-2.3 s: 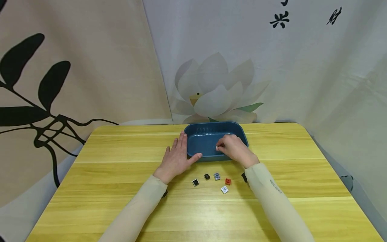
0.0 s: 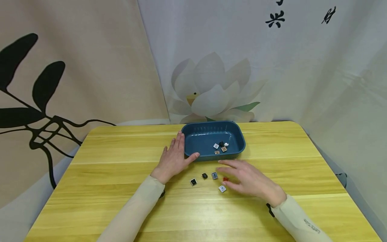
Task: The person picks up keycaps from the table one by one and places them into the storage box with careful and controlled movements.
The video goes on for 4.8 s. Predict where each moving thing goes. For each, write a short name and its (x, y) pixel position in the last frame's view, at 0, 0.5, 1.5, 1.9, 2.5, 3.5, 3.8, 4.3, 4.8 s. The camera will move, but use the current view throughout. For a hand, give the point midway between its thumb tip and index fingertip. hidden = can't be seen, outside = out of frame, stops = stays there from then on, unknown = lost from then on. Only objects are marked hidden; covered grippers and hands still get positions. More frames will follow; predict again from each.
red keycap: (226, 179) (226, 179) (229, 185) (229, 184) (231, 169) (220, 145) (215, 142) (212, 142) (211, 143)
right hand: (216, 176) (219, 184) (222, 188) (223, 187) (224, 171) (212, 146) (209, 144) stops

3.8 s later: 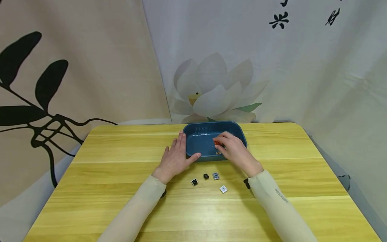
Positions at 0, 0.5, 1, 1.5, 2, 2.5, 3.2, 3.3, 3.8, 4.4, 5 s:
red keycap: (217, 143) (214, 142) (213, 144) (209, 145) stops
right hand: (210, 144) (208, 144) (207, 145) (214, 138) (230, 140) (235, 144) unknown

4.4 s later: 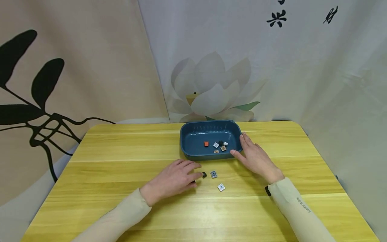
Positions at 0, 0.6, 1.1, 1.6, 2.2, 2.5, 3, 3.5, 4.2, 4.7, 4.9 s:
left hand: (196, 181) (193, 185) (189, 182) (188, 176) (192, 164) (193, 157) (195, 148) (195, 144) (197, 144) (201, 141) (202, 141)

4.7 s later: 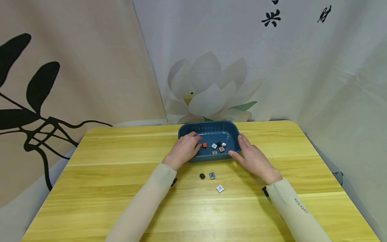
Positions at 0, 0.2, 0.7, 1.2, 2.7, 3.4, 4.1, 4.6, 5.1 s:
left hand: (198, 142) (200, 142) (202, 151) (209, 165) (200, 179) (198, 180) (199, 172) (198, 158) (197, 149)

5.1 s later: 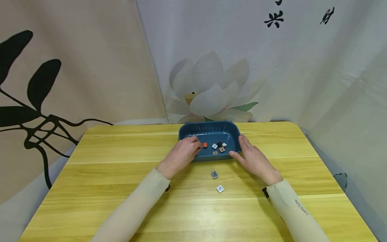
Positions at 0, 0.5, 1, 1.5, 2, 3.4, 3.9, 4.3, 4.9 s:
left hand: (198, 149) (202, 147) (202, 147) (201, 146) (200, 145) (223, 191) (224, 194) (222, 194) (213, 195)

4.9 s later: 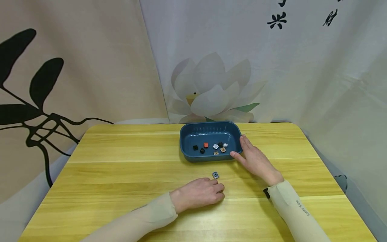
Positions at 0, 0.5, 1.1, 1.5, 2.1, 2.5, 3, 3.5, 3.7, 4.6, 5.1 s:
left hand: (214, 195) (209, 196) (211, 190) (211, 179) (205, 157) (205, 144) (202, 137) (200, 139) (202, 138) (214, 149) (217, 166)

